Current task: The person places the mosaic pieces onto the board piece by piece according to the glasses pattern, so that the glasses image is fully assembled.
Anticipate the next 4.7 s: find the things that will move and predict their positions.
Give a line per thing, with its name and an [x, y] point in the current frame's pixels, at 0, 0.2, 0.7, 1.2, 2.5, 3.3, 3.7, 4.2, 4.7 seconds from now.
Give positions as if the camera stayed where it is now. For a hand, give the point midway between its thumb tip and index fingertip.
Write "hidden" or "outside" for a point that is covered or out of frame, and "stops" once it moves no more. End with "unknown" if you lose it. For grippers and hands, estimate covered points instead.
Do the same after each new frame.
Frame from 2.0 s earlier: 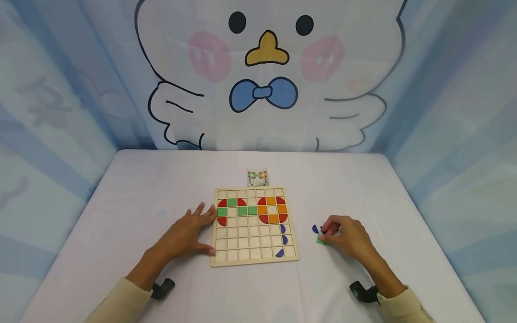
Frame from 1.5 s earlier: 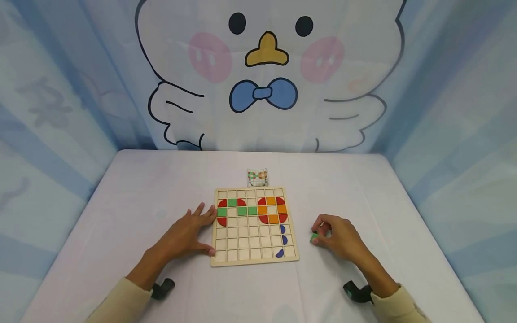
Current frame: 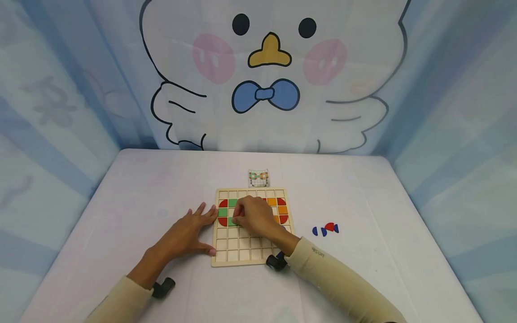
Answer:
red quarter-circle tile: [330, 226] [330, 226] [330, 226] [330, 226] [284, 218] [243, 219] stops
right hand: [236, 219] [235, 218] [268, 211] [320, 215] [284, 215] [245, 217] [244, 218] [248, 216] [296, 218]

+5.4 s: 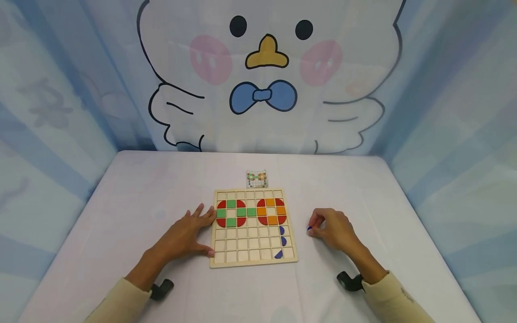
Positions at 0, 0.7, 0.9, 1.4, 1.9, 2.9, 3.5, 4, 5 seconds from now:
blue semicircle tile: [309, 228] [245, 230] [230, 229] [223, 233] stops
blue semicircle tile: [334, 228] [334, 228] [334, 228] [334, 228] [334, 228] [334, 228] [334, 228] [325, 225] [307, 218]
right hand: [309, 228] [247, 227] [232, 227] [223, 229] [224, 228] [224, 231] [272, 220] [323, 221] [307, 219]

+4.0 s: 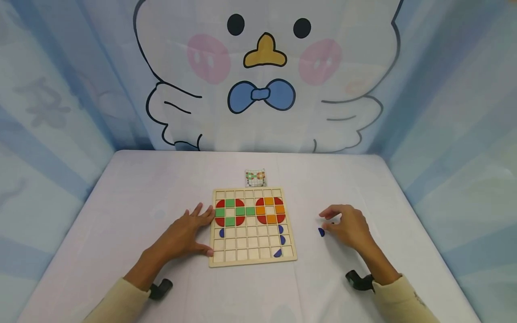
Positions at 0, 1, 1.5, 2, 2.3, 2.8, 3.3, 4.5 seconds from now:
blue semicircle tile: [323, 224] [306, 218] [252, 233] [221, 243] stops
blue semicircle tile: [322, 231] [322, 231] [322, 231] [322, 231] [322, 231] [322, 231] hidden [307, 231]
right hand: [321, 220] [306, 218] [253, 229] [222, 239] [221, 240] [230, 238] [283, 224] [307, 231]

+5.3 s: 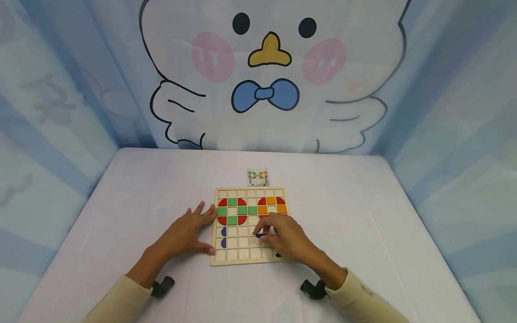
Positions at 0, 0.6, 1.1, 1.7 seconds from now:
blue semicircle tile: [260, 235] [232, 252] stops
right hand: [259, 235] [232, 252] stops

